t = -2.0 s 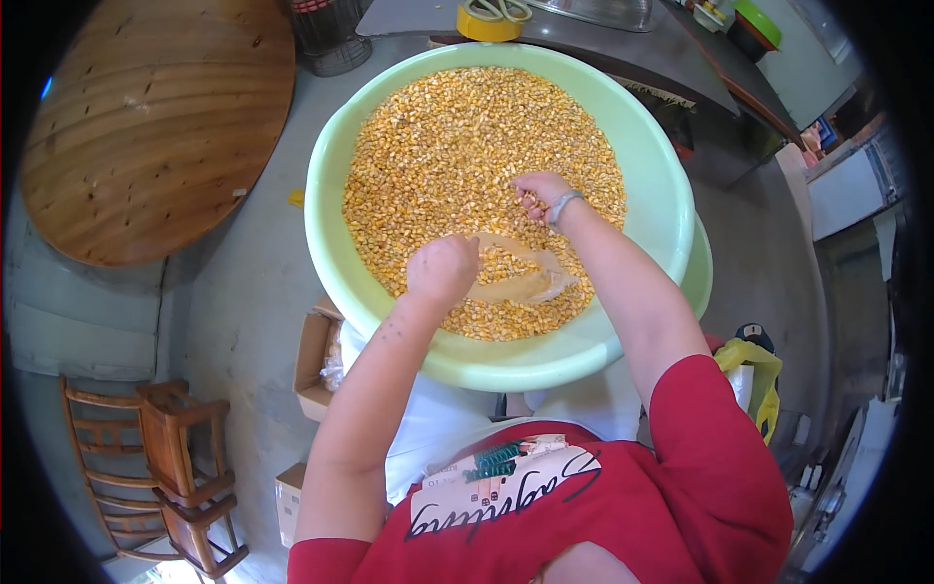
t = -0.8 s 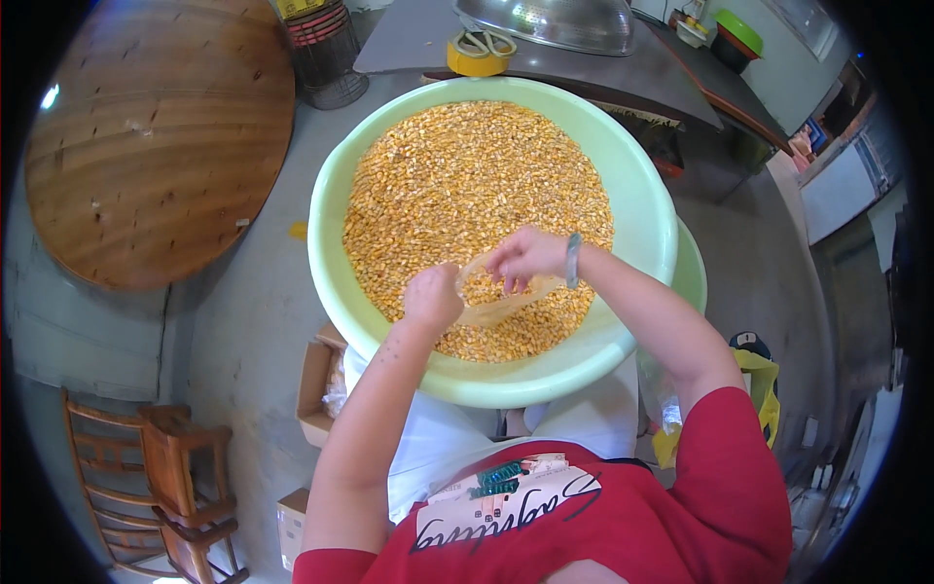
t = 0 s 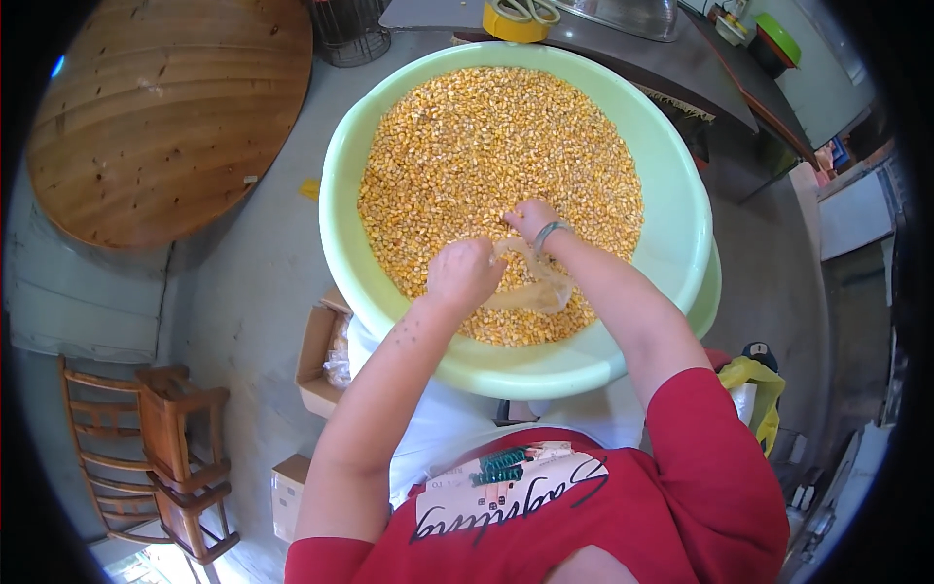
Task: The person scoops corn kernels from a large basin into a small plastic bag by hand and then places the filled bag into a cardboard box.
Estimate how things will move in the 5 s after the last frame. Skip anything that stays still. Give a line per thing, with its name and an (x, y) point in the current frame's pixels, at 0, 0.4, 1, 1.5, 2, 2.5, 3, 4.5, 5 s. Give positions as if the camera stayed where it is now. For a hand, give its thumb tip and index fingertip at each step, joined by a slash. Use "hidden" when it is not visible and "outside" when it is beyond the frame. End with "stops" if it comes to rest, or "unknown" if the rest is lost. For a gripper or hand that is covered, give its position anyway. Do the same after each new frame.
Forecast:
small clear plastic bag of corn kernels: (525, 280) (530, 280) (515, 280) (520, 276) (517, 277) (522, 276) (504, 281) (507, 290) (510, 287)
left hand: (501, 263)/(484, 260) (498, 252)/(483, 259) (503, 249)/(494, 254) (490, 257)/(480, 258) (484, 260)/(476, 262) (482, 259)/(468, 265) (471, 243)/(462, 251) (486, 275)/(478, 280) (489, 273)/(481, 277)
right hand: (508, 218)/(517, 221) (548, 181)/(548, 197) (501, 239)/(507, 245) (538, 264)/(531, 264) (462, 219)/(466, 195) (485, 190)/(492, 202) (490, 273)/(498, 280) (441, 237)/(439, 209) (471, 193)/(473, 203)

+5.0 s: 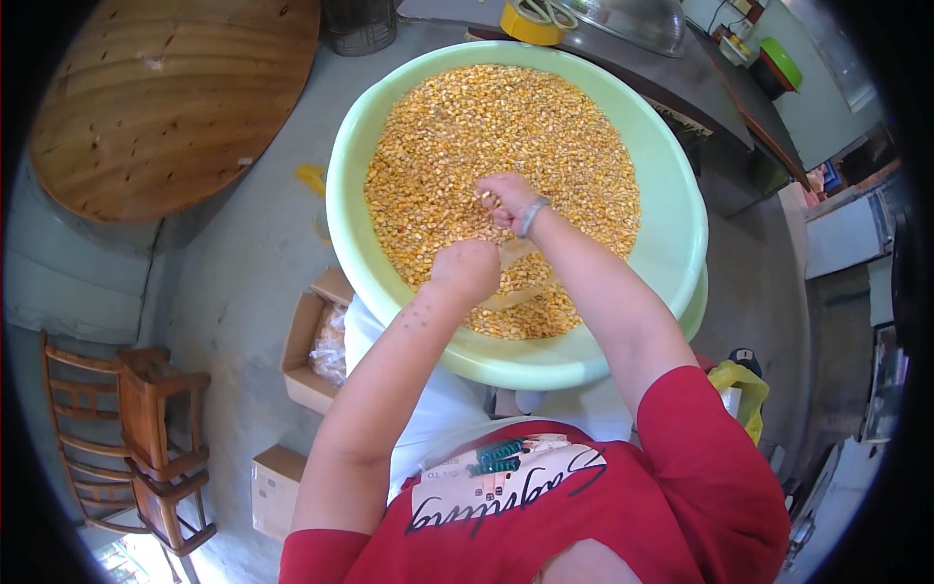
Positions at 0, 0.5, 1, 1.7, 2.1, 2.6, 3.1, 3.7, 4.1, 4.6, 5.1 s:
small clear plastic bag of corn kernels: (512, 280) (512, 282) (504, 283) (507, 285) (510, 284) (525, 266) (506, 274) (517, 264) (511, 262) (504, 290) (501, 306)
left hand: (493, 265)/(484, 269) (491, 238)/(478, 249) (482, 243)/(470, 252) (484, 265)/(474, 268) (481, 264)/(475, 266) (485, 241)/(474, 249) (485, 239)/(475, 247) (480, 259)/(470, 249) (444, 232)/(445, 223) (436, 261)/(429, 257) (460, 277)/(444, 282)
right hand: (478, 186)/(479, 196) (504, 249)/(513, 262) (485, 256)/(487, 263) (459, 228)/(453, 195) (467, 214)/(475, 222) (535, 189)/(532, 199) (511, 250)/(517, 251) (570, 234)/(573, 244) (578, 230)/(580, 233) (572, 250)/(572, 244) (505, 249)/(500, 235)

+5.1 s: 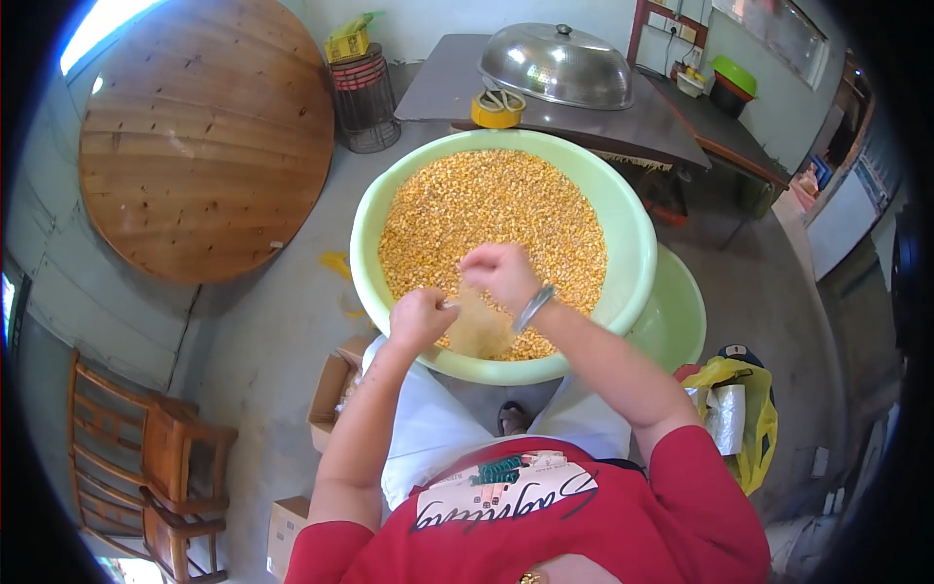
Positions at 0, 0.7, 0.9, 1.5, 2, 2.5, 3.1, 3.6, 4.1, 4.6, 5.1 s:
left hand: (448, 308)/(436, 314) (439, 284)/(439, 285) (462, 286)/(458, 271) (479, 272)/(473, 279) (445, 291)/(445, 286) (488, 280)/(487, 262) (489, 294)/(479, 263) (481, 291)/(480, 291) (479, 292)/(483, 284) (480, 290)/(484, 291) (475, 280)/(473, 282)
right hand: (471, 274)/(467, 265) (513, 280)/(511, 273) (521, 281)/(514, 274) (479, 289)/(470, 289) (475, 280)/(475, 290) (469, 296)/(473, 308) (483, 273)/(476, 280) (488, 288)/(481, 290) (485, 286)/(486, 281) (485, 281)/(490, 277) (488, 282)/(486, 285)

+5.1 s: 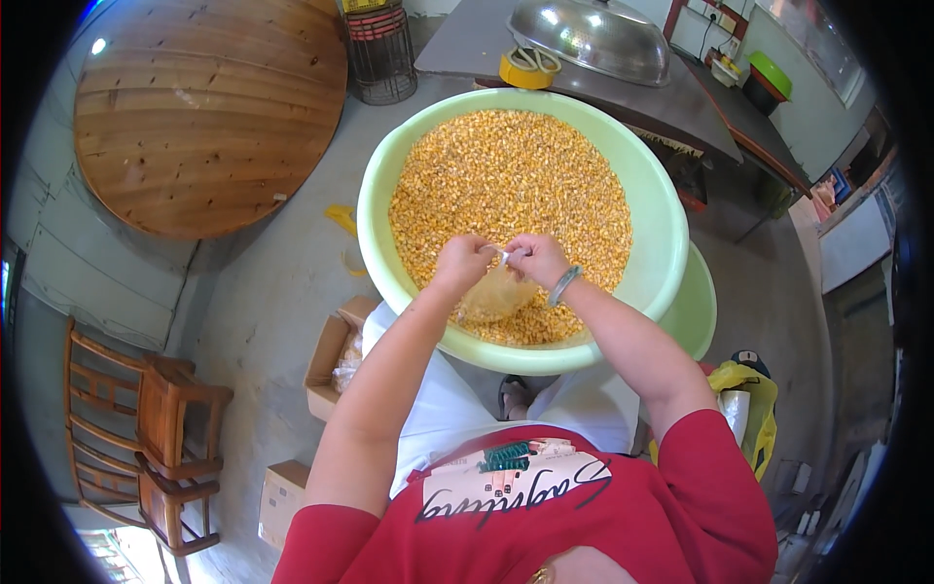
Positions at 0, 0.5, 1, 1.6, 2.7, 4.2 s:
small clear plastic bag of corn kernels: (496, 292) (497, 295) (496, 296) (499, 300) (431, 230) (346, 374)
left hand: (494, 251)/(492, 252) (469, 269)/(467, 267) (500, 253)/(499, 245) (525, 278)/(521, 269) (455, 187)/(456, 191) (352, 352)/(349, 350)
right hand: (509, 255)/(506, 257) (514, 266)/(514, 273) (508, 260)/(504, 264) (523, 260)/(520, 258) (548, 216)/(540, 225) (546, 258)/(544, 262)

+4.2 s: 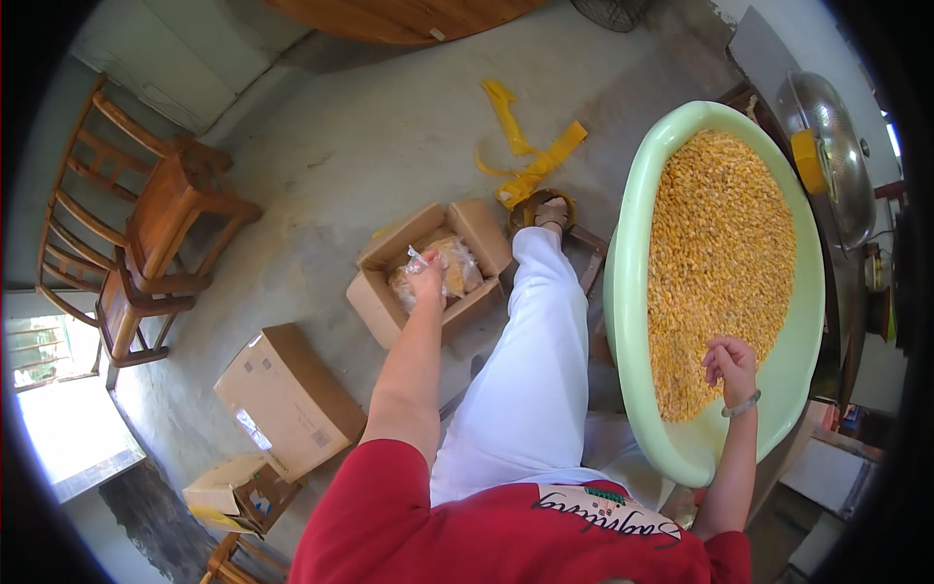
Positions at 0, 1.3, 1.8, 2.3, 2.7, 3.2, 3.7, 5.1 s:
left hand: (439, 258)/(436, 253) (429, 286)/(428, 283) (450, 300)/(445, 286) (485, 287)/(469, 280) (479, 333)/(468, 318) (484, 313)/(483, 306) (695, 423)/(688, 402) (692, 401)/(686, 382)
right hand: (718, 347)/(712, 347) (706, 359)/(700, 359) (702, 364)/(697, 360) (699, 365)/(694, 361) (697, 363)/(691, 358) (659, 381)/(657, 368) (662, 371)/(656, 347) (678, 509)/(694, 495)

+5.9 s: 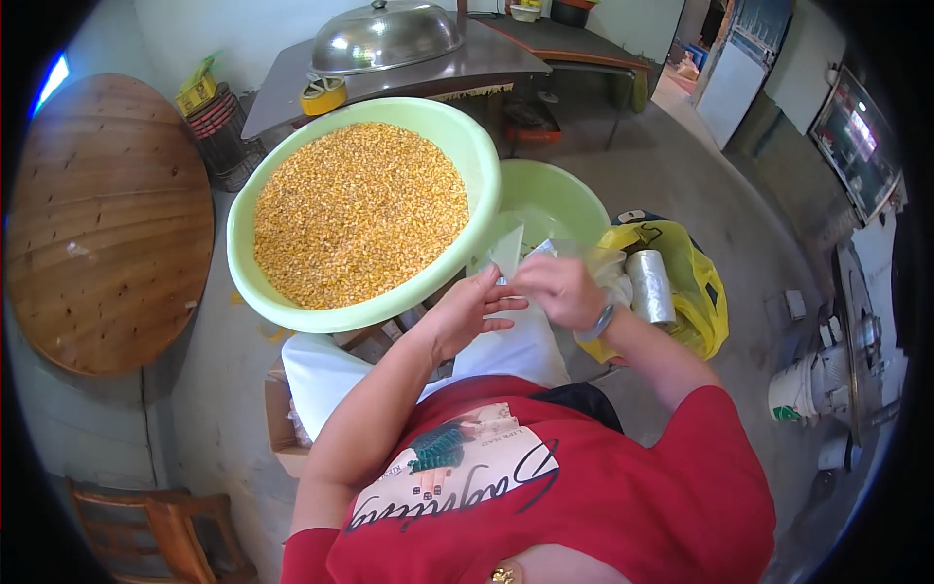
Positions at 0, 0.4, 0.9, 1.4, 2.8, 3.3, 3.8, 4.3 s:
empty clear plastic bag: (522, 257) (453, 264) (394, 279) (351, 258) (421, 309) (426, 310) (431, 316) (447, 320)
left hand: (504, 280)/(515, 286) (427, 261)/(444, 248) (332, 280)/(351, 242) (278, 294)/(291, 269) (429, 273)/(432, 279) (429, 273)/(437, 285) (437, 285)/(444, 293) (452, 287)/(462, 295)
right hand: (529, 285)/(515, 280) (490, 317)/(472, 311) (466, 237)/(468, 256) (441, 227)/(439, 226) (458, 267)/(456, 267) (453, 266)/(458, 274) (462, 278)/(469, 288) (481, 284)/(483, 295)

